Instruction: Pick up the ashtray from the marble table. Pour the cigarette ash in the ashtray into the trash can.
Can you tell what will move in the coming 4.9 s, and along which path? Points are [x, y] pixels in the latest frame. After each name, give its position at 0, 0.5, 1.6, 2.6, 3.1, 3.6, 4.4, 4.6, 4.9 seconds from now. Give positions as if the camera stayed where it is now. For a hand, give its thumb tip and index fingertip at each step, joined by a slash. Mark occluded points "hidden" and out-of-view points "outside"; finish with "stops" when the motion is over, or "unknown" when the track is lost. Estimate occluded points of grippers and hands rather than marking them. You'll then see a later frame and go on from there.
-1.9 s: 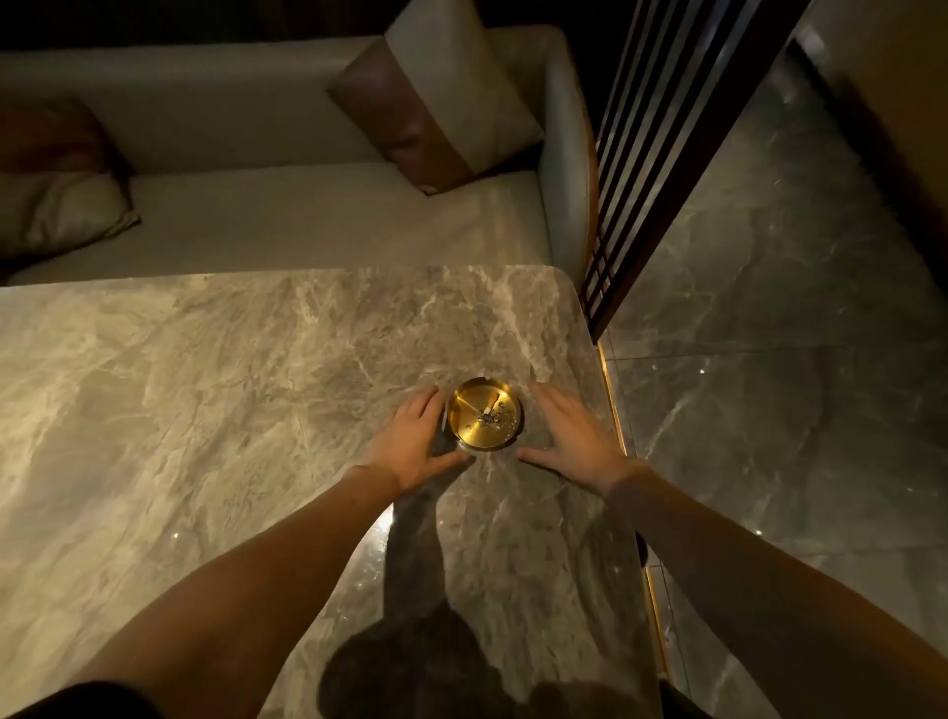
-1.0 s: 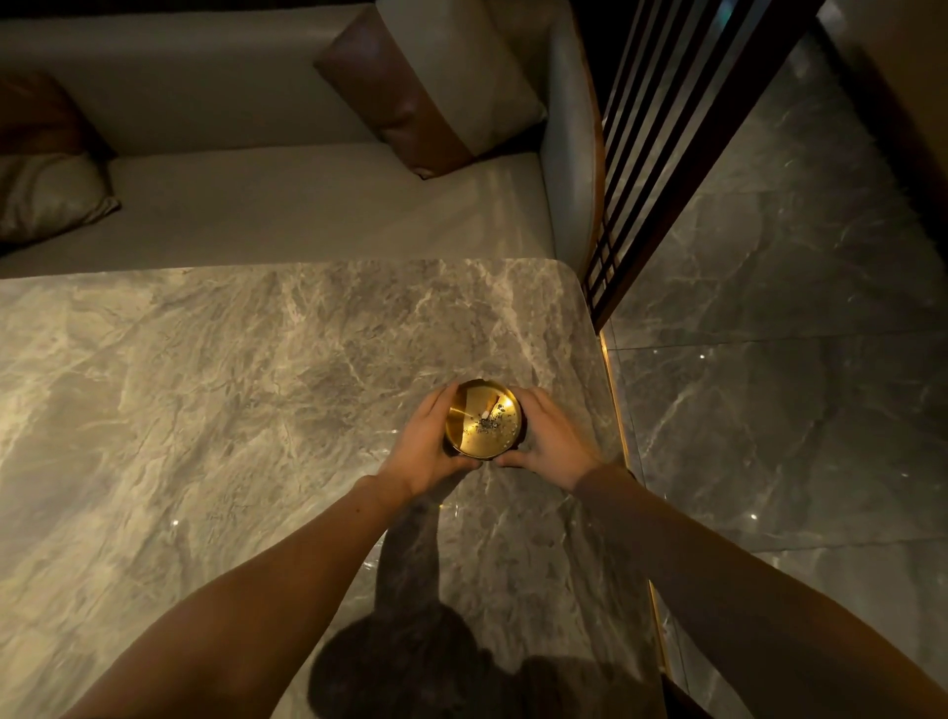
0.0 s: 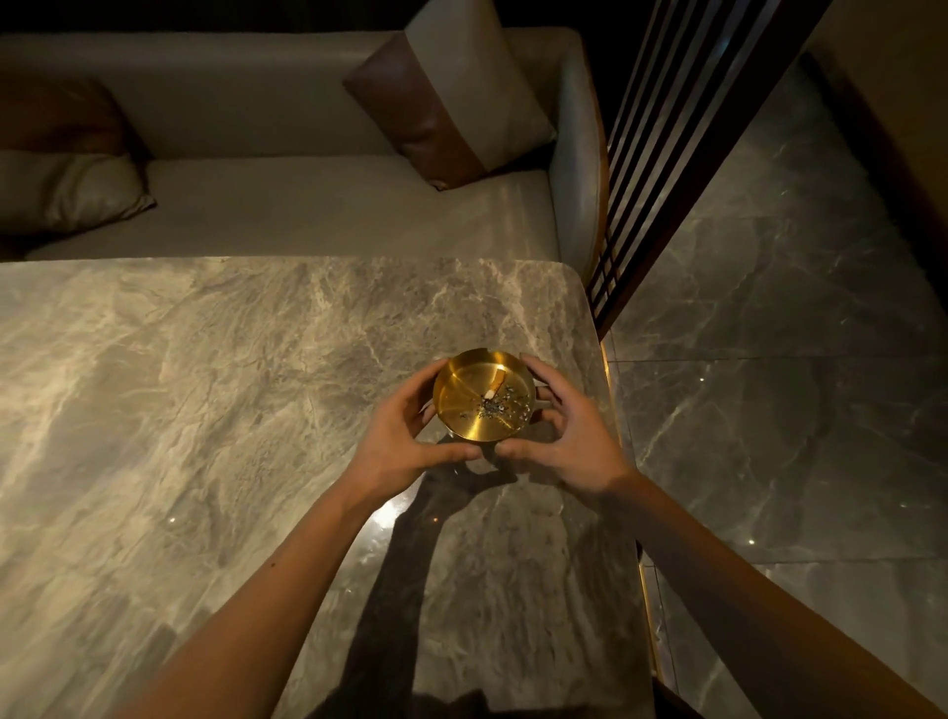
round gold metal ashtray: [484, 396] [380, 424] [606, 456] [715, 505] [753, 523] [717, 537] [640, 524] [626, 520] [609, 511]
left hand: [474, 462]/[449, 372] [373, 496]/[348, 391] [614, 545]/[556, 425] [728, 563]/[685, 475] [767, 567]/[731, 505] [735, 573]/[697, 528] [659, 536]/[628, 525] [642, 532]/[615, 522] [620, 526]/[601, 514]
right hand: [492, 452]/[516, 362] [400, 488]/[419, 385] [645, 528]/[641, 407] [753, 561]/[734, 482] [795, 559]/[761, 502] [748, 563]/[723, 517] [658, 533]/[645, 513] [646, 528]/[633, 512] [628, 520]/[618, 506]

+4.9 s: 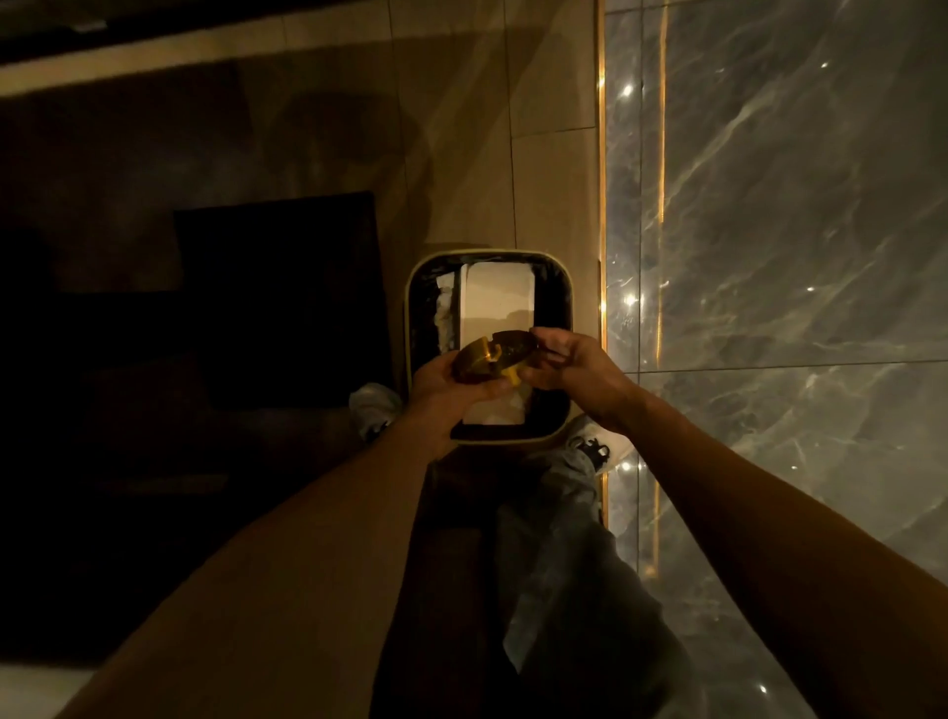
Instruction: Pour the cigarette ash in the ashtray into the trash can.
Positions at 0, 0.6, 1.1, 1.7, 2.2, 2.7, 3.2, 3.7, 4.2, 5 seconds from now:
round gold metal ashtray: [495, 357] [500, 361] [493, 358] [498, 354] [494, 354] [499, 354] [515, 360] [500, 357] stops
left hand: [510, 387]/[489, 357] [520, 385]/[498, 359] [507, 371]/[495, 362] [498, 348]/[465, 356] [516, 373]/[464, 328] [496, 405]/[477, 314] [508, 400]/[501, 313] [506, 399]/[479, 309] [515, 397]/[487, 309] [510, 403]/[485, 314]
right hand: [526, 377]/[514, 347] [532, 373]/[528, 351] [520, 361]/[517, 347] [517, 344]/[521, 353] [514, 330]/[516, 362] [523, 324]/[527, 353] [537, 335]/[545, 353] [552, 371]/[534, 341] [555, 400]/[517, 348] [539, 400]/[504, 350]

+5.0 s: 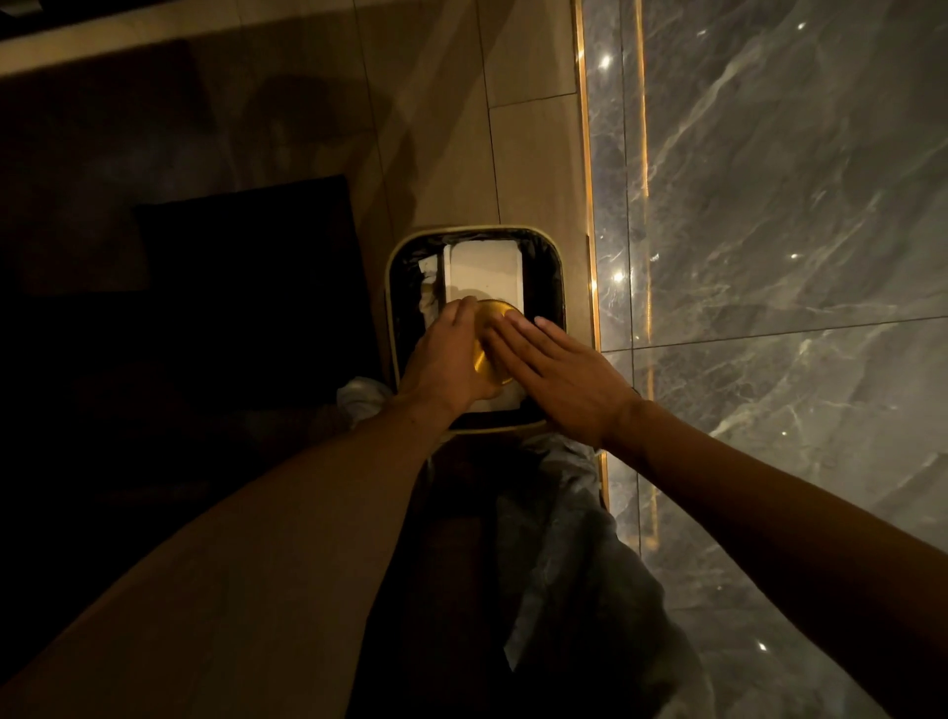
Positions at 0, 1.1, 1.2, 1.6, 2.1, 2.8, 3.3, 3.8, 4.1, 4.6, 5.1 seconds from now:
round gold metal ashtray: [493, 340] [497, 352] [497, 348] [496, 351] [495, 349] [496, 344] [498, 345] [495, 357] [501, 365] [524, 357] [570, 367]
left hand: [504, 388]/[473, 296] [514, 397]/[485, 299] [514, 394]/[485, 297] [515, 398]/[482, 299] [508, 396]/[481, 299] [505, 388]/[481, 293] [504, 389]/[479, 294] [507, 408]/[463, 309] [520, 406]/[470, 327] [537, 308]/[513, 343] [533, 334]/[521, 280]
right hand: [535, 384]/[495, 333] [514, 396]/[496, 337] [515, 395]/[498, 337] [514, 393]/[500, 339] [513, 390]/[501, 335] [513, 397]/[498, 343] [515, 401]/[495, 342] [520, 382]/[512, 314] [533, 380]/[520, 333] [567, 337]/[556, 349] [641, 315]/[604, 345]

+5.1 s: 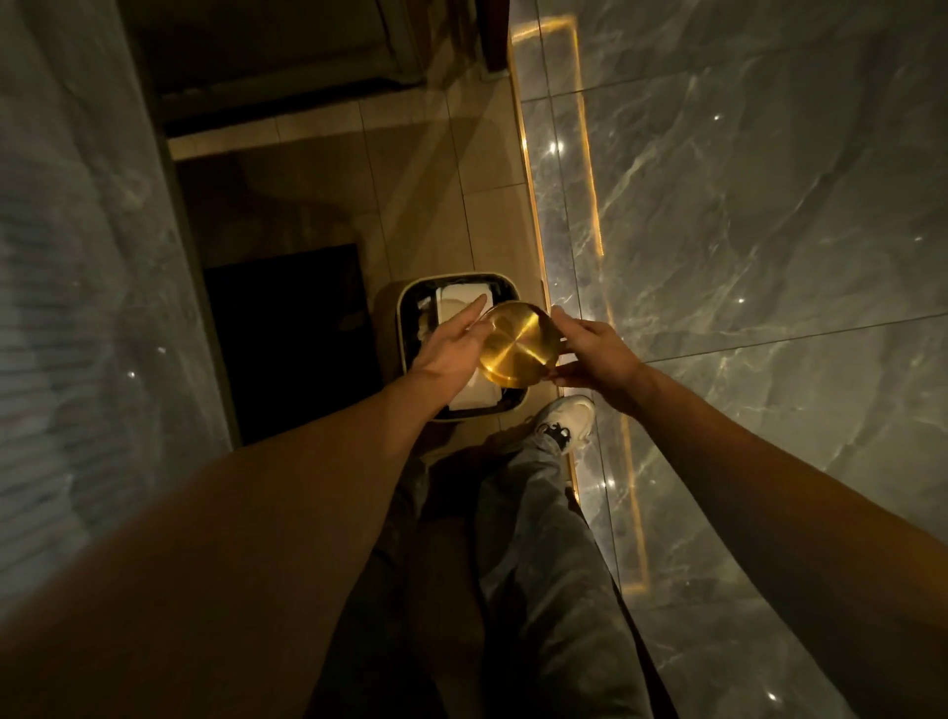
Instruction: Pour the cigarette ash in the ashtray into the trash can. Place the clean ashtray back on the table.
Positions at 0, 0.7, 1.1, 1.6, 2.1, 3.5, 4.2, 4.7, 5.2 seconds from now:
round gold metal ashtray: [518, 344] [536, 362] [143, 513] hidden hidden hidden outside outside outside
left hand: [495, 323]/[488, 297] [548, 484]/[484, 287] outside/[37, 300] unknown
right hand: [552, 310]/[539, 333] [631, 295]/[588, 287] outside/[324, 292] unknown

